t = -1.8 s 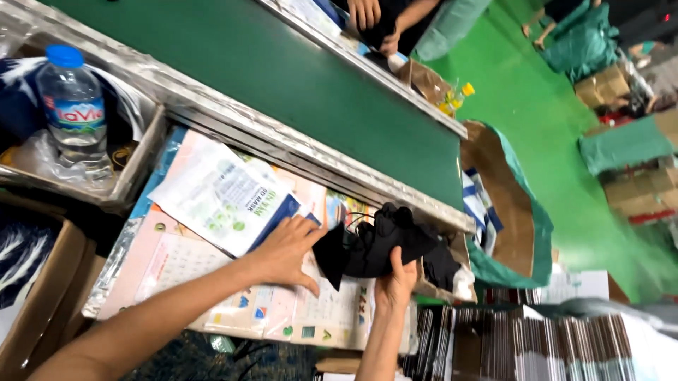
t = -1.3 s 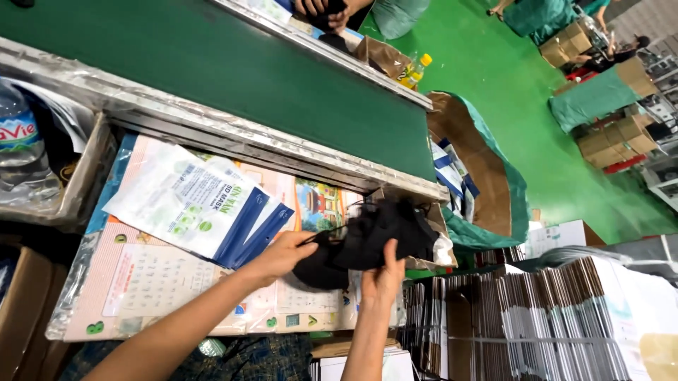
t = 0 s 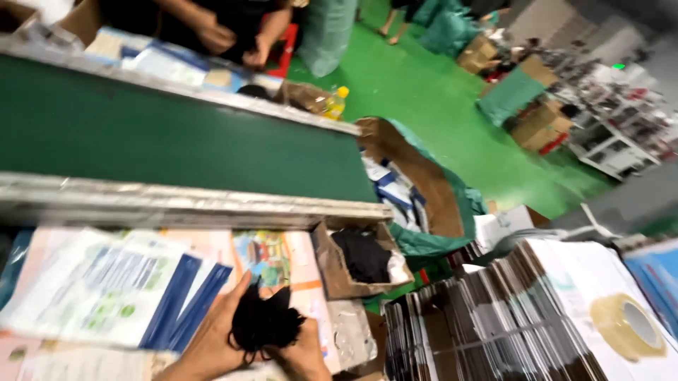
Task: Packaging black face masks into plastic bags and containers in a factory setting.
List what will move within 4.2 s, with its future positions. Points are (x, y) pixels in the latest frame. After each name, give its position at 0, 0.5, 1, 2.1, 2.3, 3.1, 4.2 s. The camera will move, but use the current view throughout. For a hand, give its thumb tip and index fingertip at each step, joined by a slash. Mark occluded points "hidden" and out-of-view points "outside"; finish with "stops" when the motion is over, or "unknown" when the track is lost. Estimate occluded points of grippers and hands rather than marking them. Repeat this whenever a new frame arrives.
stack of black face masks: (265, 320) (272, 351) (273, 359) (230, 285) (223, 296) hidden hidden
stack of black face masks: outside outside outside outside outside outside (1, 114)
white and blue plastic mask bag: (104, 288) (104, 288) (104, 288) (120, 317) (115, 307) (226, 313) hidden
left hand: (267, 355)/(245, 268) (269, 373)/(256, 290) (263, 372)/(282, 320) (170, 277)/(171, 266) (202, 287)/(196, 245) (240, 322)/(236, 304) (45, 145)/(14, 117)
right hand: (263, 345)/(270, 319) (266, 364)/(284, 313) (257, 365)/(276, 309) (212, 298)/(220, 283) (217, 300)/(223, 280) (265, 310)/(256, 298) (376, 234)/(369, 230)

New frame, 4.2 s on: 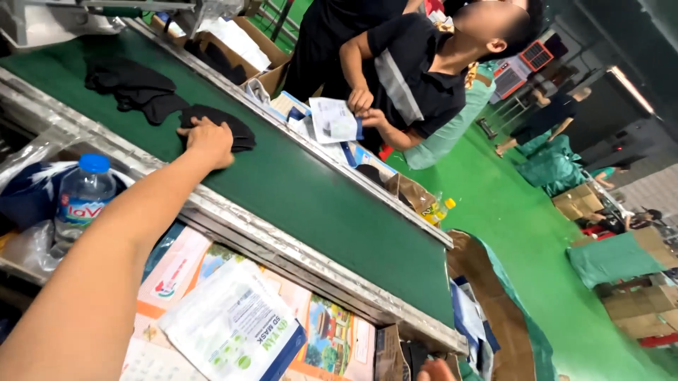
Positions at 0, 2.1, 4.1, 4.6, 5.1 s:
stack of black face masks: (219, 126) outside hidden hidden hidden
white and blue plastic mask bag: (238, 326) (238, 326) outside (318, 369) (363, 371)
left hand: (226, 153)/(220, 126) outside/(329, 373) outside (327, 378)/(322, 370) (322, 324)/(334, 307)
right hand: (445, 362)/(437, 351) outside/(342, 365) unknown

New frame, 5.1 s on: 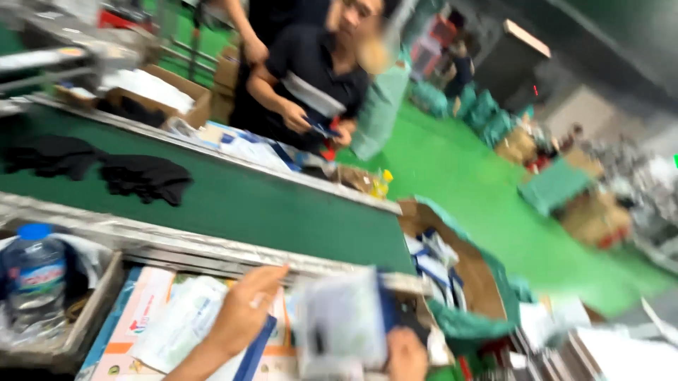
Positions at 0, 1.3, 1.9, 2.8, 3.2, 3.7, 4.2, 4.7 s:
white and blue plastic mask bag: (344, 321) (394, 214) (394, 214) (394, 214) (394, 214) (388, 198) (407, 284) (377, 262)
stack of white and blue plastic mask bags: hidden outside outside outside outside outside (278, 363) (324, 378)
left hand: (278, 292)/(285, 275) outside outside outside/(316, 376) outside/(274, 352) unknown

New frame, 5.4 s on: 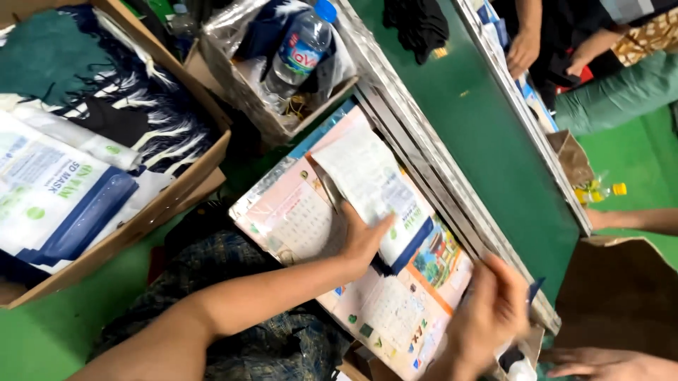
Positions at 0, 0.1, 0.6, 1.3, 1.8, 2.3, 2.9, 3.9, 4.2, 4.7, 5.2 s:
stack of black face masks: (417, 25) (417, 25) (417, 25) (434, 131) outside (381, 281) (360, 327) (415, 326) (435, 335) (434, 336) (428, 309)
stack of white and blue plastic mask bags: (376, 196) (375, 195) (384, 193) (360, 188) stops
left hand: (384, 217)/(358, 202) (380, 225)/(359, 207) (477, 94)/(505, 24) (447, 138)/(442, 130) (413, 298)/(420, 280) (396, 337)/(416, 321) (383, 373)/(422, 361) (423, 266)/(418, 260) (424, 265)/(421, 260) (424, 268)/(416, 262) (421, 262)/(416, 260)
right hand: (486, 271)/(492, 261) (436, 214)/(440, 204) (369, 163)/(375, 146) (459, 293)/(512, 287) outside outside (389, 368)/(415, 353) (416, 352)/(434, 338) (436, 353)/(449, 340) (434, 351)/(448, 339) (429, 328)/(439, 315)

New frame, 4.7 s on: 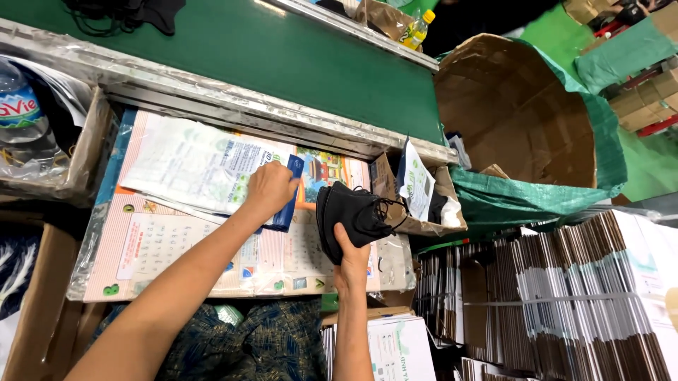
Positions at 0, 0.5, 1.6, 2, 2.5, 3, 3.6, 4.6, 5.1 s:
stack of black face masks: (354, 219) (339, 207) (335, 198) (343, 201) hidden hidden hidden hidden hidden
stack of black face masks: (127, 14) (127, 14) (127, 14) (127, 14) (127, 14) (127, 14) (127, 14) (303, 70) (461, 272)
white and blue plastic mask bag: (416, 182) (416, 182) (416, 182) (416, 182) (416, 182) (416, 182) (413, 166) hidden hidden
white and blue plastic mask bag: (212, 167) (214, 173) (290, 137) (301, 181) (325, 232) (334, 234) (529, 74) hidden hidden
left hand: (294, 181)/(286, 182) (289, 178)/(287, 181) (286, 164)/(293, 142) (337, 216)/(347, 178) (342, 239)/(346, 221) (353, 212)/(353, 202) (327, 147)/(328, 122) (295, 81)/(295, 69) (304, 193)/(310, 167)
right hand: (339, 226)/(351, 210) (329, 215)/(337, 201) (335, 196)/(349, 183) (349, 226)/(349, 209) (353, 252)/(349, 235) (372, 220)/(379, 222) (405, 168)/(431, 164) (433, 165)/(448, 146) (437, 237)/(432, 214)

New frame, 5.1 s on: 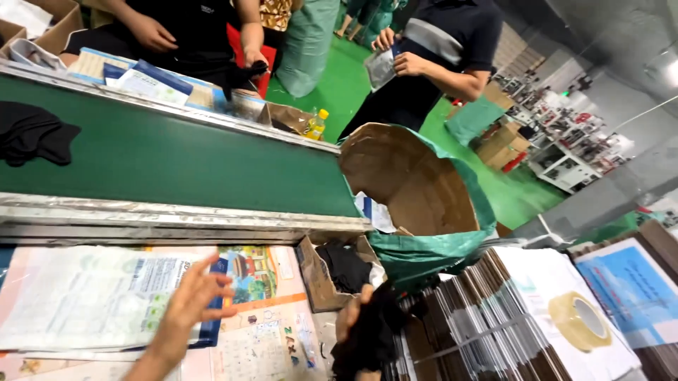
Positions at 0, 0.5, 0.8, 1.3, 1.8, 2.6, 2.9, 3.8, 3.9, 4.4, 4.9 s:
stack of black face masks: (371, 330) (271, 308) (265, 341) (264, 359) (285, 321) (267, 309) (308, 296) (285, 301) (279, 304) (288, 317) hidden
white and blue plastic mask bag: hidden hidden hidden hidden hidden (180, 290) (204, 288) (240, 275) (244, 271) (264, 314) (284, 307)
left hand: (222, 286)/(227, 257) (264, 336)/(259, 311) (254, 360)/(255, 312) (259, 369)/(278, 315) (228, 293)/(227, 280) (222, 290)/(221, 283) (237, 282)/(237, 265) (245, 294)/(252, 250) (255, 308)/(264, 252) (273, 345)/(284, 309) (282, 327)/(277, 304)
right hand: (359, 295)/(351, 275) (297, 325)/(333, 292) (265, 357)/(269, 337) (268, 360)/(281, 332) (280, 322)/(292, 304) (256, 310)/(260, 289) (284, 307)/(293, 284) (281, 297)/(290, 278) (282, 297)/(289, 281) (295, 331)/(295, 323) (299, 327)/(293, 314)

